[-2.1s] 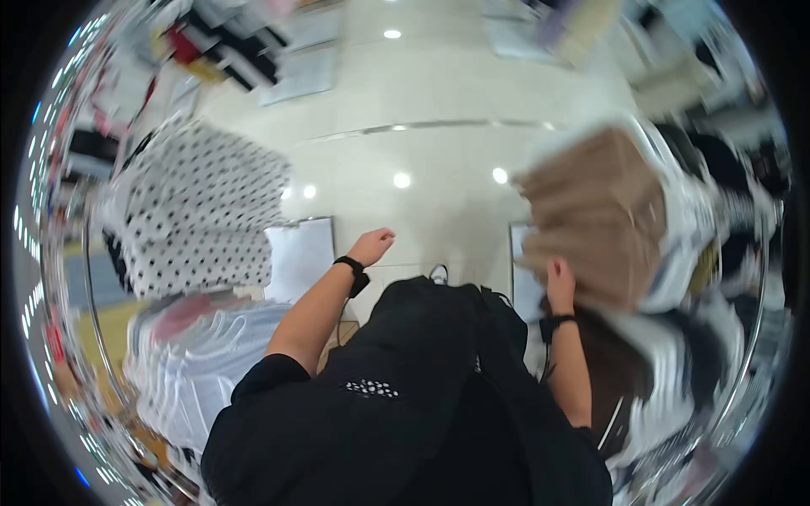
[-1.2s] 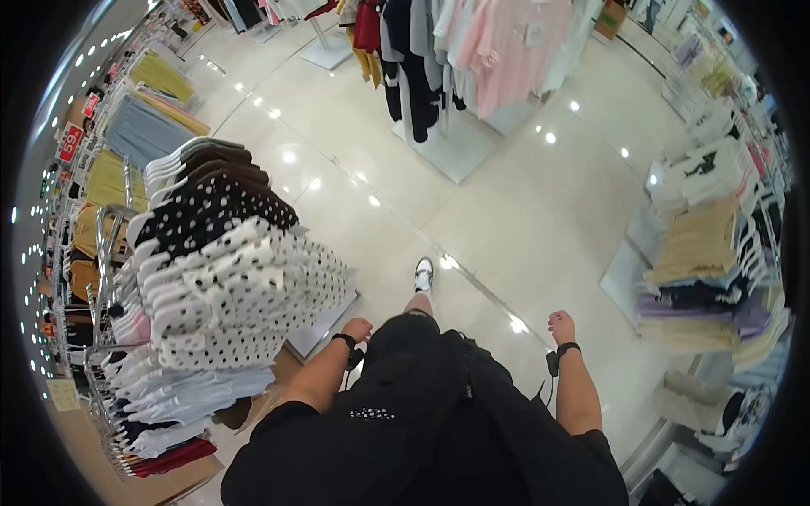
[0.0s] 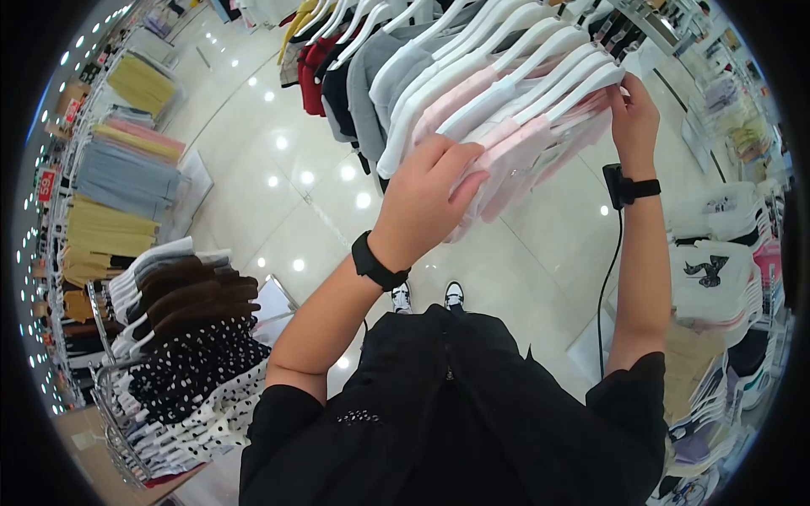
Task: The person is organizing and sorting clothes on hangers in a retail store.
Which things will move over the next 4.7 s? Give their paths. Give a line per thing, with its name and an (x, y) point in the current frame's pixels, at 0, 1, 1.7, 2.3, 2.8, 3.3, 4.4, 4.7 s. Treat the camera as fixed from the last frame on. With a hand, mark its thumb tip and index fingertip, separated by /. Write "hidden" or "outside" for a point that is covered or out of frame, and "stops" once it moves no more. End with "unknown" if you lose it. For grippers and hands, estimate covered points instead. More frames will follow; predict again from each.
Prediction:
pink shirts on white hangers: (538, 149) (542, 149) (529, 148) (546, 145) (515, 190) (446, 215) stops
left hand: (474, 179)/(477, 153) (490, 211)/(480, 170) (469, 160)/(474, 136) (458, 162)/(457, 150) (374, 205)/(379, 190) (196, 384)/(189, 381) (134, 280)/(129, 286) (136, 286)/(133, 293)
right hand: (607, 83)/(613, 71) (603, 93)/(607, 68) (610, 83)/(605, 60) (622, 87)/(608, 61) (571, 165)/(584, 150) (353, 287)/(352, 280) (137, 273)/(139, 267) (108, 284)/(111, 282)

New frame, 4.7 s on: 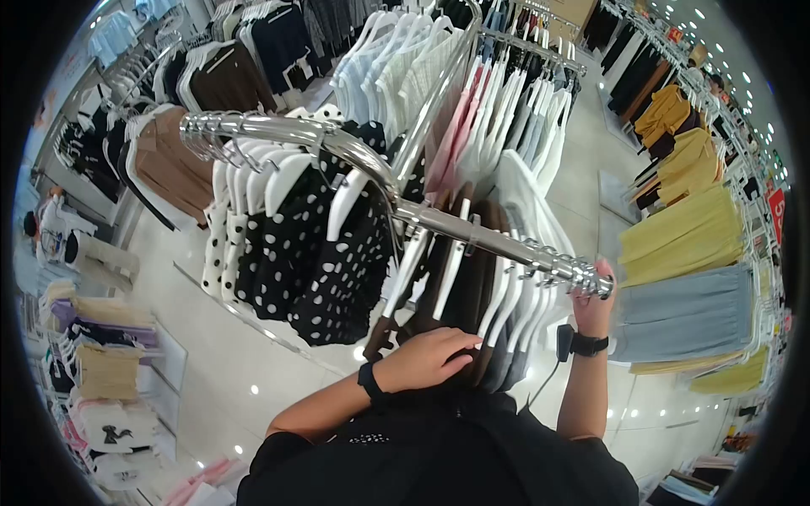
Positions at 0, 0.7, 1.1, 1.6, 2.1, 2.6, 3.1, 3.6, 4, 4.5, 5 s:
white top on white hanger: (552, 272) (536, 299) (530, 321) (519, 319) (540, 316) (535, 315) (556, 303) (565, 291) (519, 320) (532, 327) (557, 318)
white top on white hanger: (537, 276) (528, 303) (524, 320) (516, 316) (534, 310) (532, 303) (556, 303) (496, 375) (505, 374) (528, 343) (548, 324)
left hand: (469, 362)/(481, 339) (563, 342)/(549, 326) (530, 367)/(520, 356) (496, 378)/(494, 352) (528, 363)/(528, 348) (512, 342)/(505, 333) (544, 336)/(544, 328) (474, 432)/(470, 430) (491, 427)/(484, 423) (511, 390)/(505, 383) (532, 358)/(527, 350)
right hand: (598, 265)/(590, 276) (536, 266)/(533, 255) (534, 275)/(529, 262) (542, 285)/(537, 277) (560, 275)/(556, 268) (547, 272)/(539, 258) (570, 265)/(560, 260) (591, 244)/(581, 239) (543, 271)/(526, 265) (554, 270)/(542, 264) (569, 270)/(567, 265)

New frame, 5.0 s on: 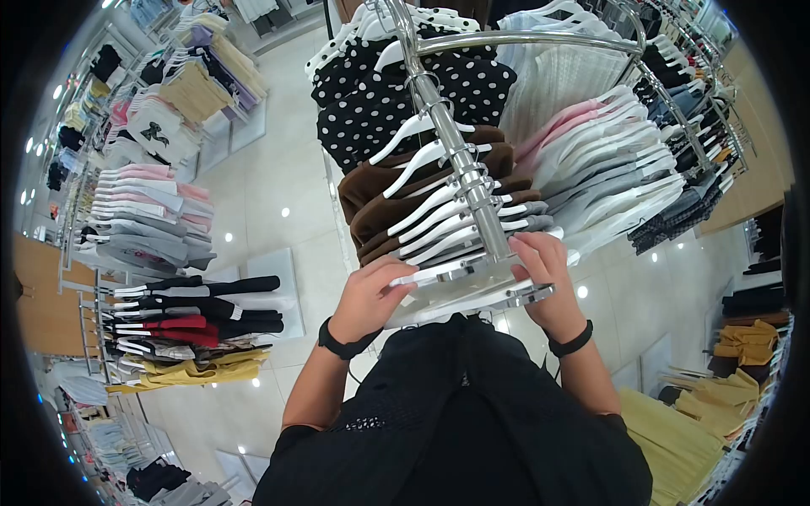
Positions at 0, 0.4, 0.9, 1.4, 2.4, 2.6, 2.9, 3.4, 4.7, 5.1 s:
white top on white hanger: (475, 301) (477, 305) (456, 313) (483, 295) (481, 289) (474, 278) (470, 275) (469, 271) (492, 275) (476, 273)
white top on white hanger: (449, 269) (464, 274) (450, 286) (468, 276) (472, 271) (467, 267) (464, 265) (465, 261) (479, 258) (472, 260)
left hand: (412, 285)/(414, 270) (419, 292)/(424, 274) (402, 294)/(411, 280) (430, 287)/(437, 272) (430, 287)/(436, 273) (427, 284)/(431, 270) (438, 292)/(434, 267) (449, 287)/(432, 269) (444, 274)/(430, 281) (439, 274)/(427, 273)
right hand: (523, 267)/(515, 241) (531, 280)/(526, 260) (511, 297)/(499, 275) (517, 291)/(507, 270) (522, 275)/(516, 236) (511, 269)/(504, 237) (503, 261)/(495, 243) (512, 250)/(500, 229) (531, 252)/(518, 230) (509, 267)/(500, 246)

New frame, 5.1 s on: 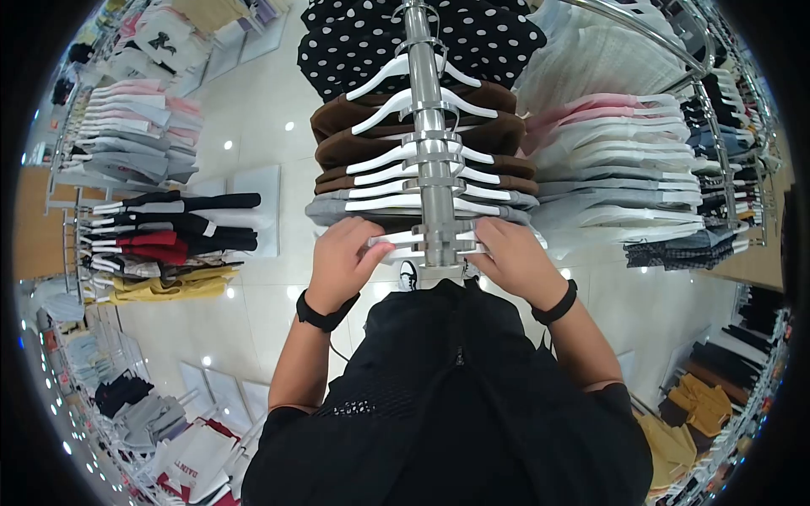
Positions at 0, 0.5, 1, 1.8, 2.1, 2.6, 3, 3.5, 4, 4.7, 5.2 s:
white top on white hanger: (433, 253) (432, 250) (436, 247) (432, 245) (433, 244) (434, 250) (442, 251) (434, 237) (445, 239) (438, 235) (437, 240)
left hand: (390, 244)/(378, 239) (382, 250)/(378, 242) (385, 256)/(391, 220) (374, 248)/(374, 212) (377, 248)/(377, 217) (393, 255)/(384, 235) (405, 269)/(385, 240) (392, 256)/(377, 232) (385, 250)/(385, 226) stops
right hand: (473, 256)/(468, 230) (473, 242)/(471, 219) (473, 259)/(477, 226) (477, 246)/(475, 235) (497, 241)/(494, 229) (479, 258)/(473, 228) (500, 241)/(492, 211) (484, 229)/(474, 194) (497, 232)/(491, 205) (488, 232)/(494, 204) (496, 235)/(487, 211)

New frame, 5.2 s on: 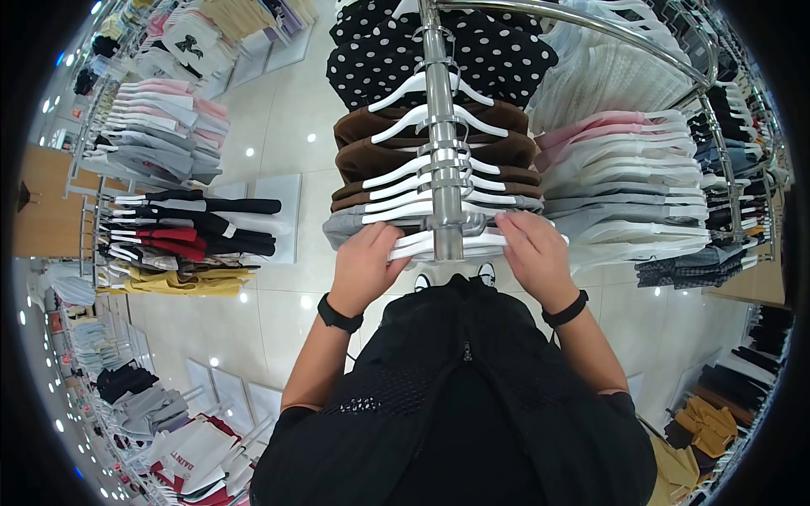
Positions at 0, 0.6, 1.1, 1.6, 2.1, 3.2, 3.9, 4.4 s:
white top on white hanger: (449, 247) (448, 245) (449, 254) (447, 258) (446, 249) (449, 237) (481, 248) (612, 267)
white top on white hanger: (447, 237) (445, 234) (446, 242) (444, 246) (444, 237) (448, 225) (418, 229) (440, 221)
left hand: (406, 254)/(399, 236) (405, 256)/(401, 237) (411, 257)/(397, 238) (421, 267)/(406, 244) (403, 253)/(402, 238) (391, 235)/(392, 203) (410, 275)/(401, 259) (406, 235)/(400, 224)
right hand: (505, 244)/(497, 220) (495, 248)/(494, 219) (501, 242)/(494, 215) (495, 249)/(484, 218) (496, 256)/(492, 230) (489, 238)/(495, 199) (539, 235)/(546, 220) (712, 274)/(718, 265)

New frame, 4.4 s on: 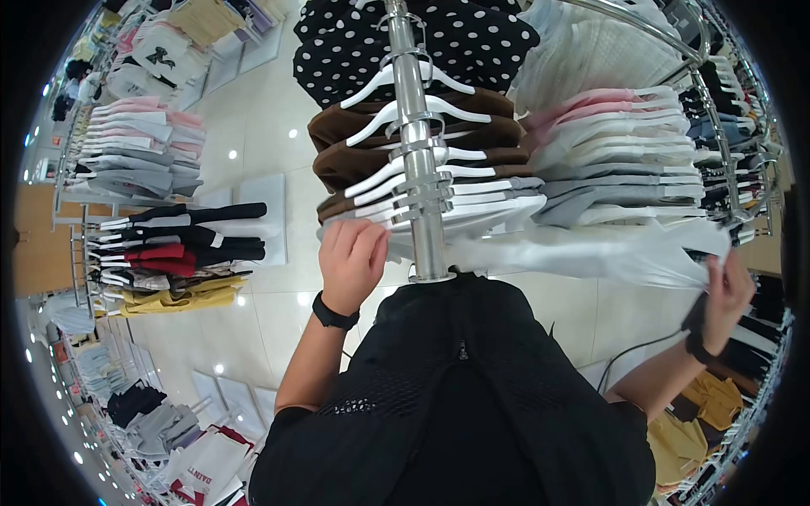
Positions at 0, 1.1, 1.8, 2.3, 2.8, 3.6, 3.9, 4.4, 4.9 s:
white top on white hanger: (607, 253) (650, 289) (500, 235) (457, 238) (432, 234) (447, 244) (455, 251) (453, 250) (442, 245)
white top on white hanger: (424, 221) (462, 282) (455, 278) (452, 269) (445, 265) (464, 268) (468, 276) (466, 271) (448, 260)
left hand: (389, 238)/(382, 228) (389, 267)/(395, 261) (381, 267)/(392, 259) (391, 264)/(401, 254) (395, 263)/(406, 247) (394, 244)/(398, 232) (404, 250)/(408, 229) (396, 247)/(403, 232) (393, 249)/(406, 221)
right hand: (712, 259)/(718, 250) (734, 305)/(738, 297) (551, 242)/(556, 228) (522, 250)/(521, 238) (478, 251)/(468, 237) (498, 248)/(495, 219) (485, 268)/(463, 260) (496, 242)/(487, 220) (493, 264)/(493, 253)

